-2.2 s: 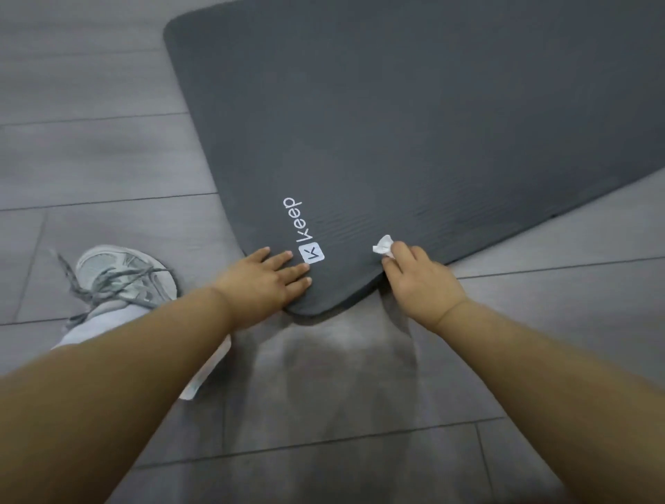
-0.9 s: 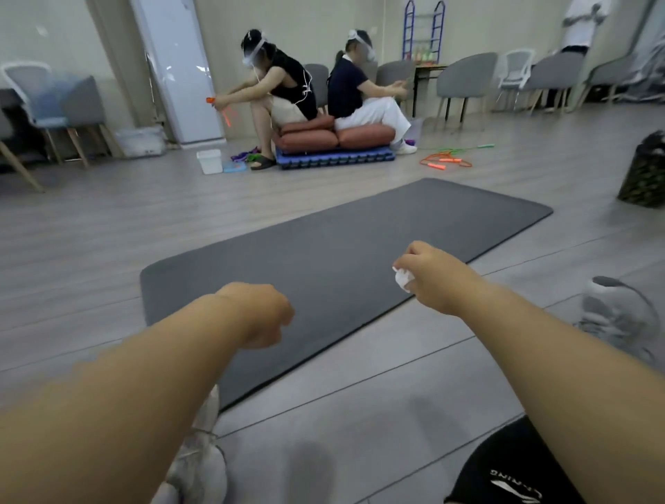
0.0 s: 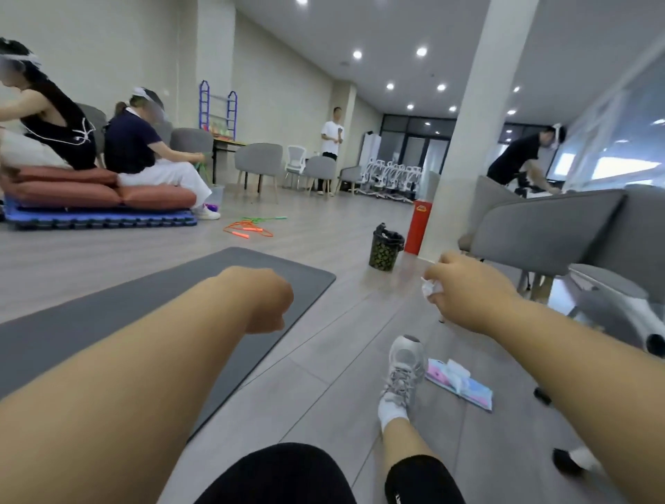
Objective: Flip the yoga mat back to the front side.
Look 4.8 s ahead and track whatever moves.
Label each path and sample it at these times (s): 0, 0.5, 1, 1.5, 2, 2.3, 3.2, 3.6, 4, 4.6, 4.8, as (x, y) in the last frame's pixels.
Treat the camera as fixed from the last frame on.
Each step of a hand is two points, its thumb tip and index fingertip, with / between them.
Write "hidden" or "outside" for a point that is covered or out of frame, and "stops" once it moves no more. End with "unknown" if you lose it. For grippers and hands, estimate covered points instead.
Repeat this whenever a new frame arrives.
crumpled white wet wipe: (429, 288) (437, 322) (414, 376) (446, 430) (457, 410) (459, 406) (459, 406) hidden hidden hidden hidden
left hand: (284, 318)/(279, 309) (288, 361)/(283, 351) (328, 398)/(321, 391) (363, 403)/(359, 401) (394, 398)/(388, 398) (424, 327)/(415, 333) (361, 162)/(352, 173) (363, 163)/(356, 171) (338, 175)/(334, 182) (316, 236)/(312, 241) (309, 257)/(304, 259)
right hand: (425, 288)/(421, 275) (431, 316)/(422, 303) (412, 370)/(411, 368) (445, 423)/(447, 423) (461, 403)/(461, 400) (486, 349)/(481, 355) (419, 176)/(416, 185) (400, 172)/(399, 180) (372, 180)/(371, 186) (340, 238)/(339, 242) (333, 261)/(333, 262)

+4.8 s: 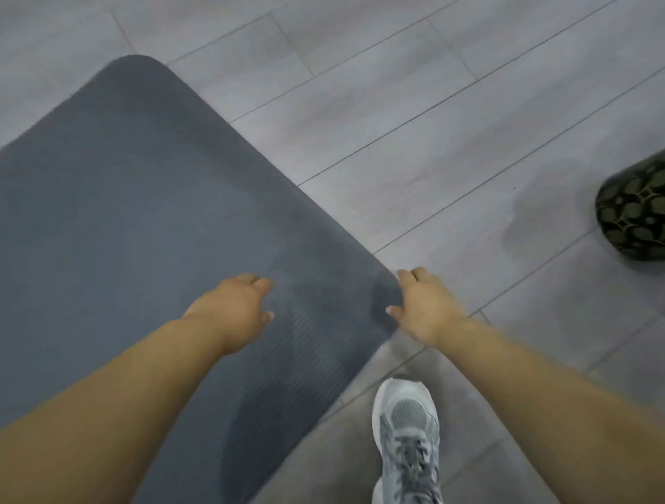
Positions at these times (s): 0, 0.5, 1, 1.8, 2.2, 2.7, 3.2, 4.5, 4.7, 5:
gray yoga mat: (135, 275) (181, 253) (228, 293) outside hidden hidden hidden hidden hidden hidden
left hand: (273, 307)/(272, 273) (303, 256)/(303, 206) (280, 220)/(270, 194) outside unknown
right hand: (387, 305)/(399, 278) (358, 290)/(360, 276) (373, 310)/(375, 287) (138, 242)/(190, 227) unknown

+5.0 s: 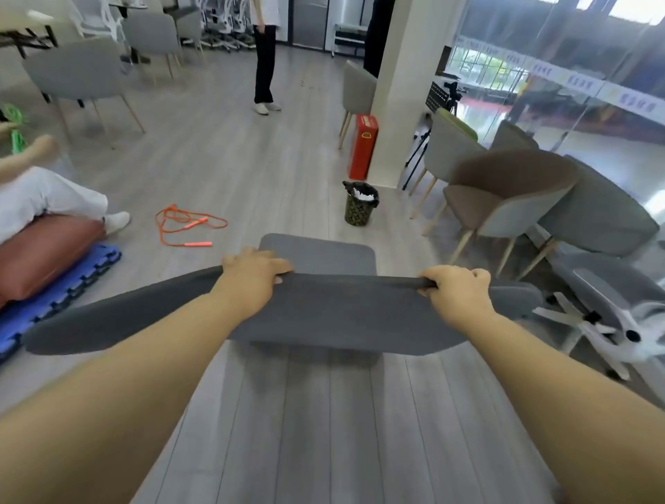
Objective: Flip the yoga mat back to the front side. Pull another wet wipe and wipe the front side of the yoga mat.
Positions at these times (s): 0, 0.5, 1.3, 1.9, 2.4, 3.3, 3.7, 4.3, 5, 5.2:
gray yoga mat: (327, 312) (322, 446) outside (298, 396) (298, 396) (298, 396) (298, 396) (298, 396) (298, 396) hidden
left hand: (277, 267)/(294, 267) outside outside outside outside outside (612, 390)/(590, 384) (577, 310)/(563, 310) (509, 322)/(502, 323) (493, 334)/(487, 334)
right hand: (431, 277)/(418, 286) outside outside outside outside outside outside (620, 323)/(617, 327) (533, 328)/(534, 330) (519, 340)/(519, 342)

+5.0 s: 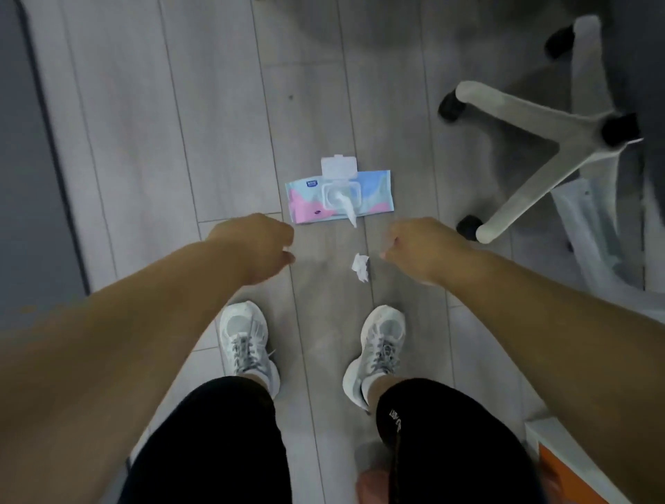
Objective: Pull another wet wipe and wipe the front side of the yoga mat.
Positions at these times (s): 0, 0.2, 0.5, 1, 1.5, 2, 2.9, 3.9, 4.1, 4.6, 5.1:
white wet wipe sheet: (348, 208) (348, 208) (348, 208) (351, 196) (353, 197) (368, 207) (359, 220) (344, 214) (382, 213) (398, 199) (383, 243)
pink and blue wet wipe pack: (340, 196) (340, 196) (340, 196) (335, 197) (332, 197) (321, 196) (317, 199) (305, 209) (294, 205) (329, 194) (330, 200)
left hand: (296, 250)/(289, 239) (304, 233)/(297, 223) (317, 191)/(316, 187) (341, 196)/(343, 181) (333, 195)/(340, 183) (329, 199)/(326, 186) (343, 199)/(341, 194) (329, 206)/(320, 206) (315, 200)/(309, 201) (347, 204)/(347, 190) (317, 267)/(312, 256)
right hand: (382, 248)/(388, 249) (374, 235)/(380, 232) (344, 207)/(353, 201) (360, 193)/(359, 196) (359, 187)/(365, 194) (383, 203)/(384, 200) (354, 199)/(353, 205) (339, 215)/(346, 216) (380, 211)/(386, 219) (390, 200)/(396, 203) (405, 242)/(405, 240)

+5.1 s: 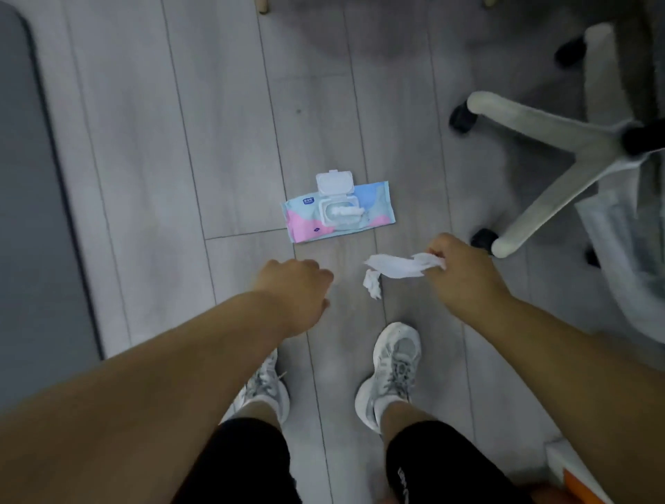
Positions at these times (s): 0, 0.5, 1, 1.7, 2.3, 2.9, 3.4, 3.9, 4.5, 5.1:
white wet wipe sheet: (403, 265) hidden hidden hidden hidden hidden hidden outside outside outside

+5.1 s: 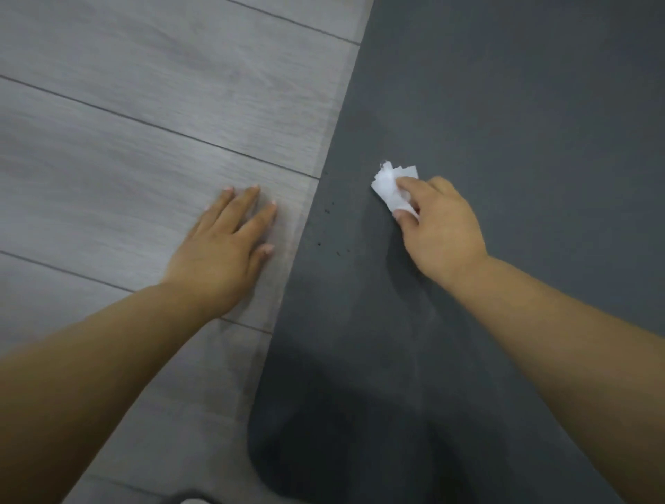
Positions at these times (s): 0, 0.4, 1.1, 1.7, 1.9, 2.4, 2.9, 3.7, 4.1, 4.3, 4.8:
white wet wipe sheet: (394, 187) (325, 204) (400, 168) (370, 242) (272, 448) (359, 413) (471, 299) (351, 337) (444, 178) (397, 179) (471, 199)
left hand: (276, 242)/(271, 201) (258, 234)/(263, 196) (257, 236)/(266, 193) (268, 278)/(288, 243) (281, 298)/(299, 260) (319, 318)/(330, 271) (347, 274)/(351, 230) (343, 226)/(340, 182) (346, 220)/(346, 185) (345, 219)/(344, 187) (363, 232)/(339, 184)
right hand: (401, 201)/(400, 178) (333, 207)/(340, 216) (411, 207)/(399, 179) (385, 283)/(372, 240) (283, 469)/(279, 456) (383, 442)/(368, 417) (473, 332)/(468, 289) (379, 344)/(364, 337) (451, 203)/(444, 171) (420, 185)/(414, 181) (490, 222)/(484, 205)

